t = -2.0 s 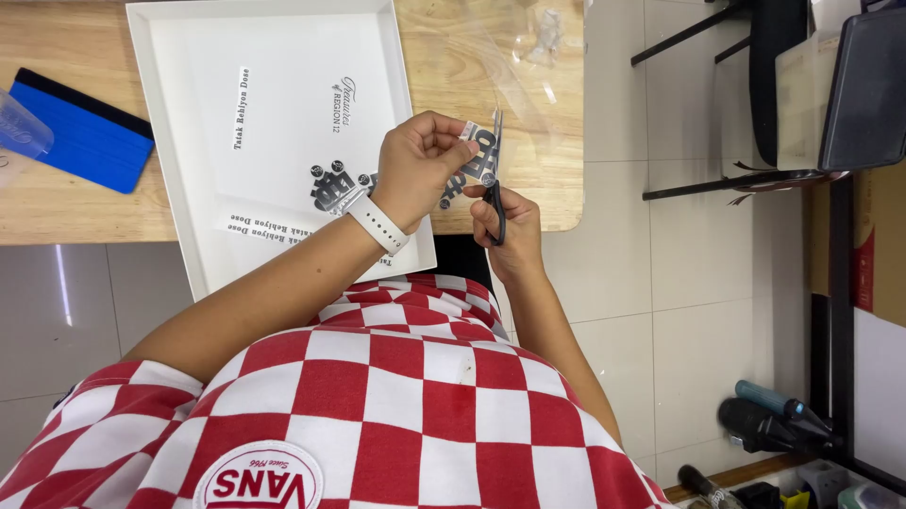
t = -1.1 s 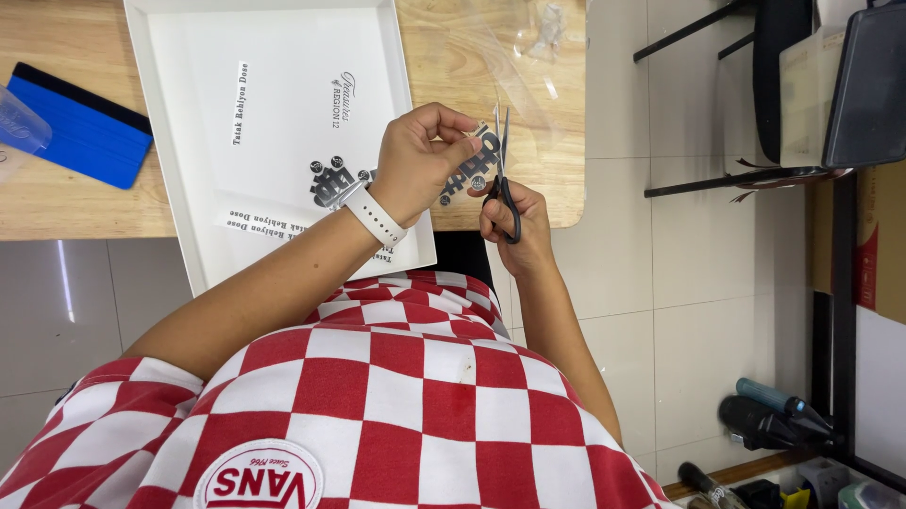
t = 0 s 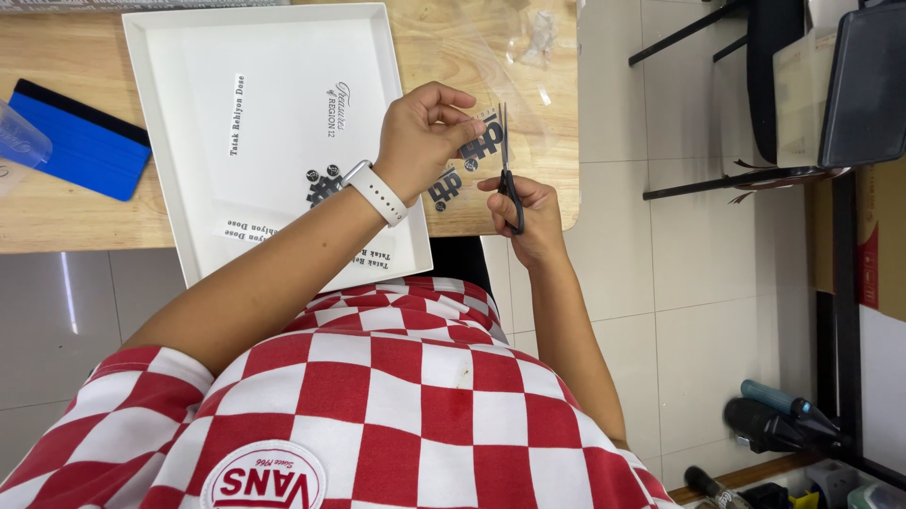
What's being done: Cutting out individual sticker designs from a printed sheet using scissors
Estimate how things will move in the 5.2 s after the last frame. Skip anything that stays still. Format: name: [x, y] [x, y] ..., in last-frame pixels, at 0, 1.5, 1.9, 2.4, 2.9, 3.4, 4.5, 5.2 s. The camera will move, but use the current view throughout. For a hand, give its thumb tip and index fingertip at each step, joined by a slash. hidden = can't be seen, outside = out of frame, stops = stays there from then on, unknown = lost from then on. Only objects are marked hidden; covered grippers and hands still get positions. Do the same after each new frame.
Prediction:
black-handled scissors: [505, 174] [453, 217] [452, 218] [453, 217] [453, 216] [454, 214] [494, 193] [508, 172]
clear dti logo sticker: [483, 139] [417, 175] [418, 177] [419, 176] [419, 176] [418, 177] [465, 164] [333, 177]
left hand: [486, 124]/[473, 108] [417, 167]/[402, 122] [415, 166]/[401, 125] [415, 165]/[401, 125] [416, 166]/[401, 127] [416, 166]/[403, 128] [479, 153]/[472, 118] [331, 169]/[327, 161]
right hand: [490, 195]/[483, 188] [442, 255]/[437, 236] [437, 257]/[435, 235] [439, 257]/[436, 235] [438, 254]/[435, 234] [438, 252]/[438, 235] [470, 222]/[475, 211] [485, 189]/[486, 188]

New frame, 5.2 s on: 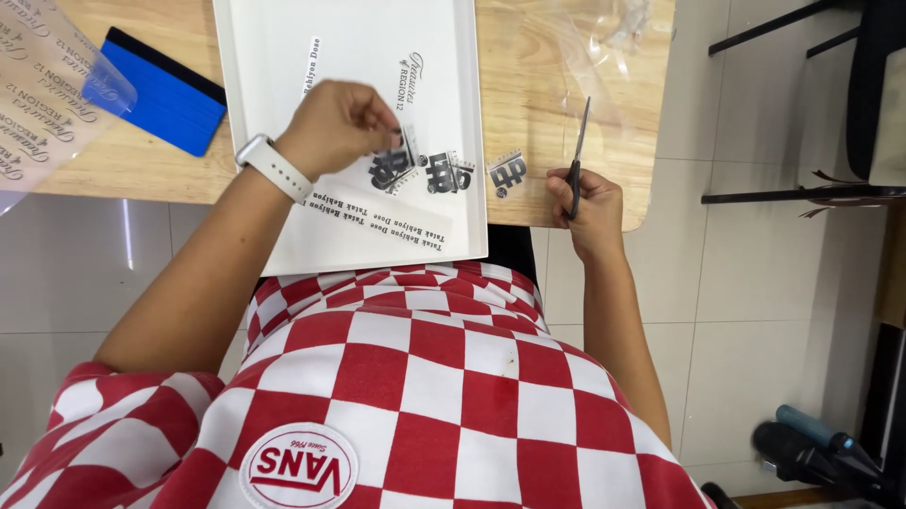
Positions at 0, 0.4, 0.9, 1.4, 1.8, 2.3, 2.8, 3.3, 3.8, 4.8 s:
black-handled scissors: [576, 163] [576, 164] [575, 164] [560, 177] [562, 170] [525, 190] [530, 188] [530, 186] [536, 190] [542, 185]
clear dti logo sticker: [446, 173] [446, 173] [452, 169] [482, 141] [497, 134] [500, 124] [509, 131] [507, 130] [512, 134] [527, 165]
left hand: [396, 143]/[394, 135] [443, 196]/[438, 144] [445, 179]/[456, 157] [489, 131]/[495, 126] [488, 152]/[491, 142] [519, 133]/[515, 139] [525, 137]/[520, 144] [523, 139]/[519, 145] [518, 114]/[518, 117] [533, 141]/[534, 143]
right hand: [549, 179]/[550, 178] [546, 176]/[551, 172] [543, 180]/[549, 175] [530, 195]/[536, 187] [528, 187]/[532, 178] [493, 223]/[499, 197] [498, 224]/[505, 198] [496, 220]/[506, 196] [504, 230]/[510, 203] [517, 216]/[506, 196]

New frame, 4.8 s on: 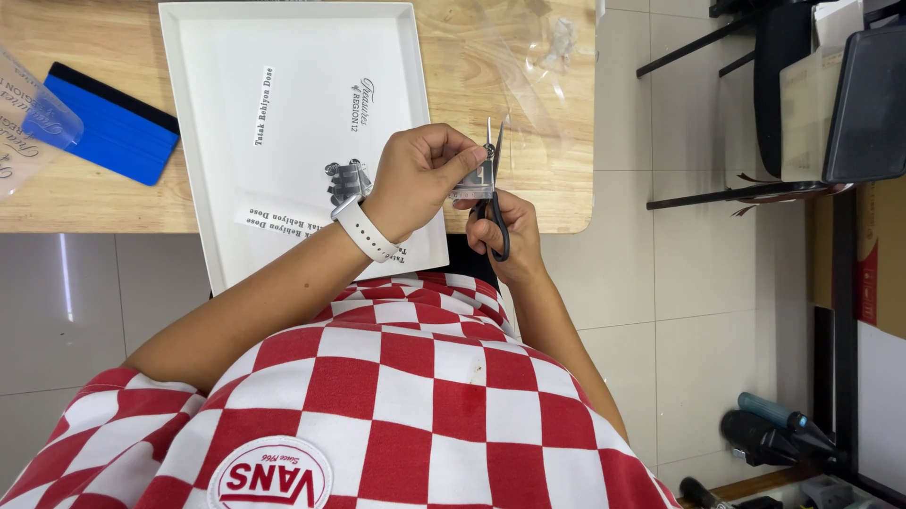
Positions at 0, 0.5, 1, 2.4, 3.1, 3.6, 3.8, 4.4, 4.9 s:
black-handled scissors: [493, 192] [493, 193] [498, 190] [520, 172] [521, 168] [522, 174] stops
clear dti logo sticker: [476, 173] [476, 173] [485, 178] [504, 156] [510, 157] [505, 159] [507, 158] [500, 159] [483, 129]
left hand: [480, 151]/[482, 154] [479, 153]/[481, 156] [487, 162]/[491, 163] [520, 133]/[521, 132] [524, 134]/[524, 134] [521, 135]/[521, 135] [522, 137]/[523, 136] [522, 144]/[508, 149] [494, 165]/[493, 123]
right hand: [472, 221]/[461, 205] [478, 221]/[467, 211] [473, 208]/[471, 209] [490, 194]/[494, 183] [486, 190]/[495, 181] [489, 204]/[505, 200] [490, 204]/[507, 202] [508, 218]/[506, 200] [504, 202]/[506, 192]

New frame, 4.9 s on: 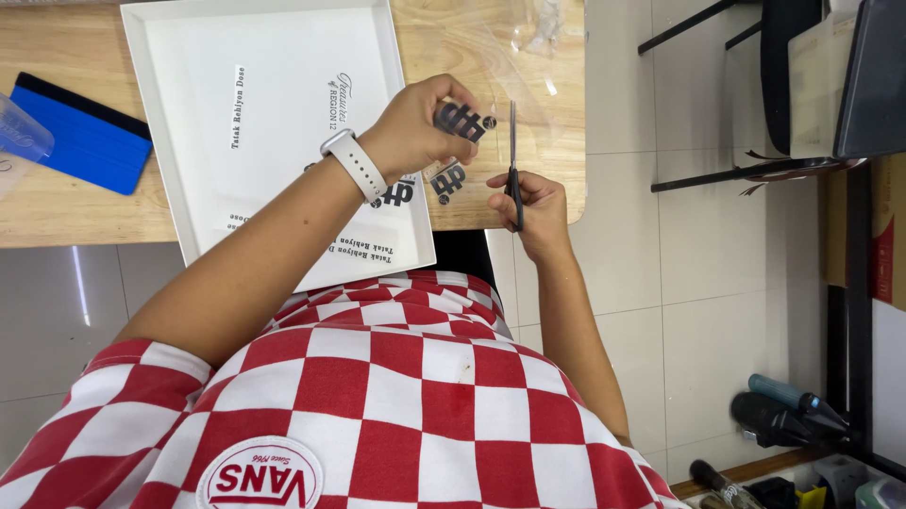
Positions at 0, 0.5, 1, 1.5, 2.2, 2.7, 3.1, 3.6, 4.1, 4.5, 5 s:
black-handled scissors: [512, 170] [512, 142] [490, 168] [492, 167] [490, 173] [495, 174] stops
clear dti logo sticker: [462, 122] [470, 121] [486, 108] [488, 107] [493, 111] [493, 112] [489, 124] [487, 125] [484, 126] [482, 135] [480, 137]
left hand: [475, 159]/[472, 115] [462, 131]/[457, 138] [486, 127]/[476, 118] [488, 122]/[480, 114] [483, 106]/[481, 99] [484, 119]/[475, 109] [487, 145]/[487, 136] [486, 143]/[485, 136] [480, 118]/[483, 131] [487, 134]/[456, 144] [487, 138]/[463, 147]
right hand: [489, 197]/[491, 185] [481, 159]/[478, 153] [460, 192]/[459, 173] [465, 193]/[462, 177] [470, 208]/[465, 189] [484, 208]/[469, 192] [490, 199]/[473, 186] [471, 196]/[475, 182] [467, 195]/[469, 185] [485, 209]/[478, 198] [485, 214]/[476, 200]

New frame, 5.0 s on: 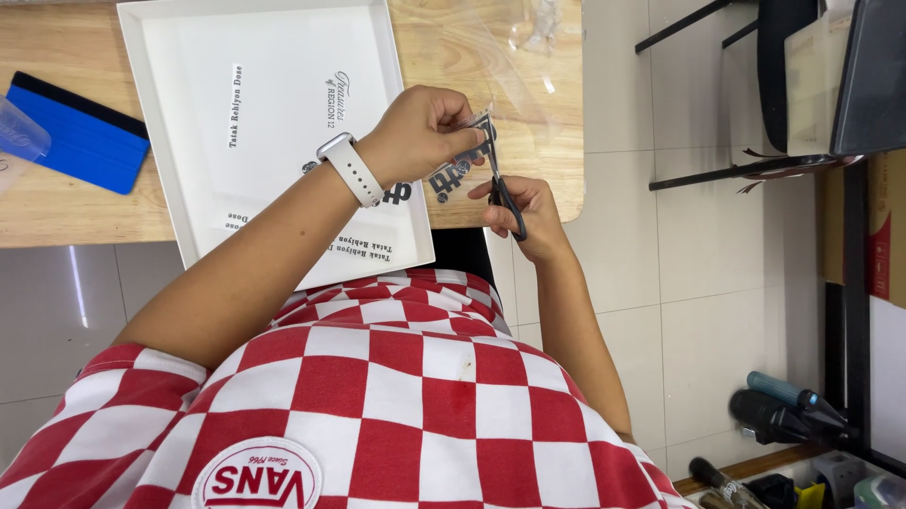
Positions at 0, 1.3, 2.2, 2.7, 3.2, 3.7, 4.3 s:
black-handled scissors: [497, 178] [497, 172] [498, 160] [507, 151] [505, 152] [497, 149] [507, 143]
clear dti logo sticker: [478, 134] [483, 151] [470, 130] [327, 167] hidden hidden hidden
clear dti logo sticker: [396, 192] [396, 192] [396, 192] [396, 192] [388, 185] [449, 78] [478, 107]
left hand: [485, 136]/[462, 145] [487, 143]/[481, 142] [479, 123]/[468, 118] [318, 154]/[312, 148] [379, 204]/[380, 174] [459, 89]/[448, 90] [501, 110]/[489, 113]
right hand: [484, 211]/[475, 198] [480, 180]/[467, 183] [479, 180]/[477, 179] [486, 164]/[481, 167] [483, 165]/[482, 164] [468, 170]/[470, 162] [479, 160]/[477, 148]

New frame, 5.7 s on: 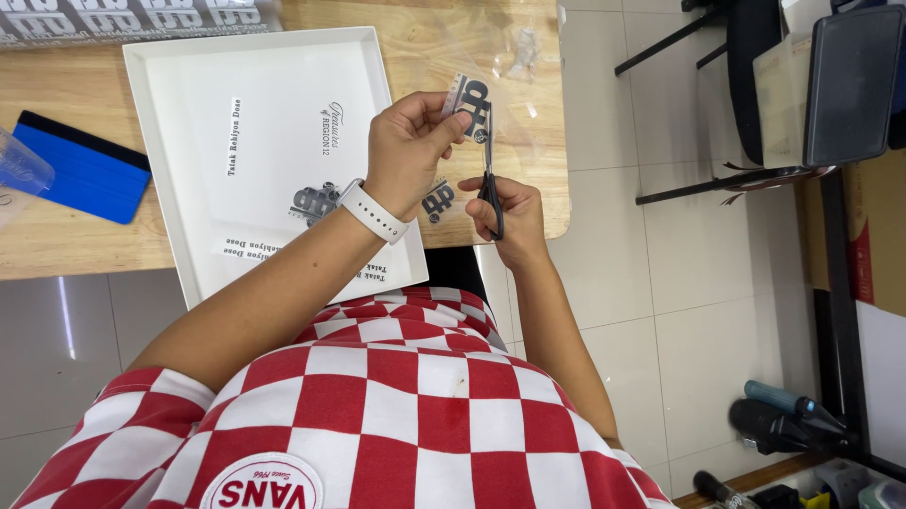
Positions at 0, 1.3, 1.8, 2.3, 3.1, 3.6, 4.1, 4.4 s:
black-handled scissors: [488, 177] [494, 182] [495, 182] [492, 182] [490, 194] [482, 198] stops
clear dti logo sticker: [470, 107] [480, 120] [480, 129] [475, 128] [462, 147] [462, 154] stops
left hand: [468, 118]/[462, 104] [474, 129]/[467, 117] [474, 143]/[467, 136] [474, 147]/[467, 140] [462, 142]/[465, 147] [465, 150]/[442, 168] [467, 153]/[450, 165] [462, 151]/[449, 152]
right hand: [467, 200]/[462, 188] [485, 207]/[468, 193] [495, 203]/[467, 198] [471, 203]/[466, 194] [474, 218]/[465, 206] [465, 229]/[462, 215] stops

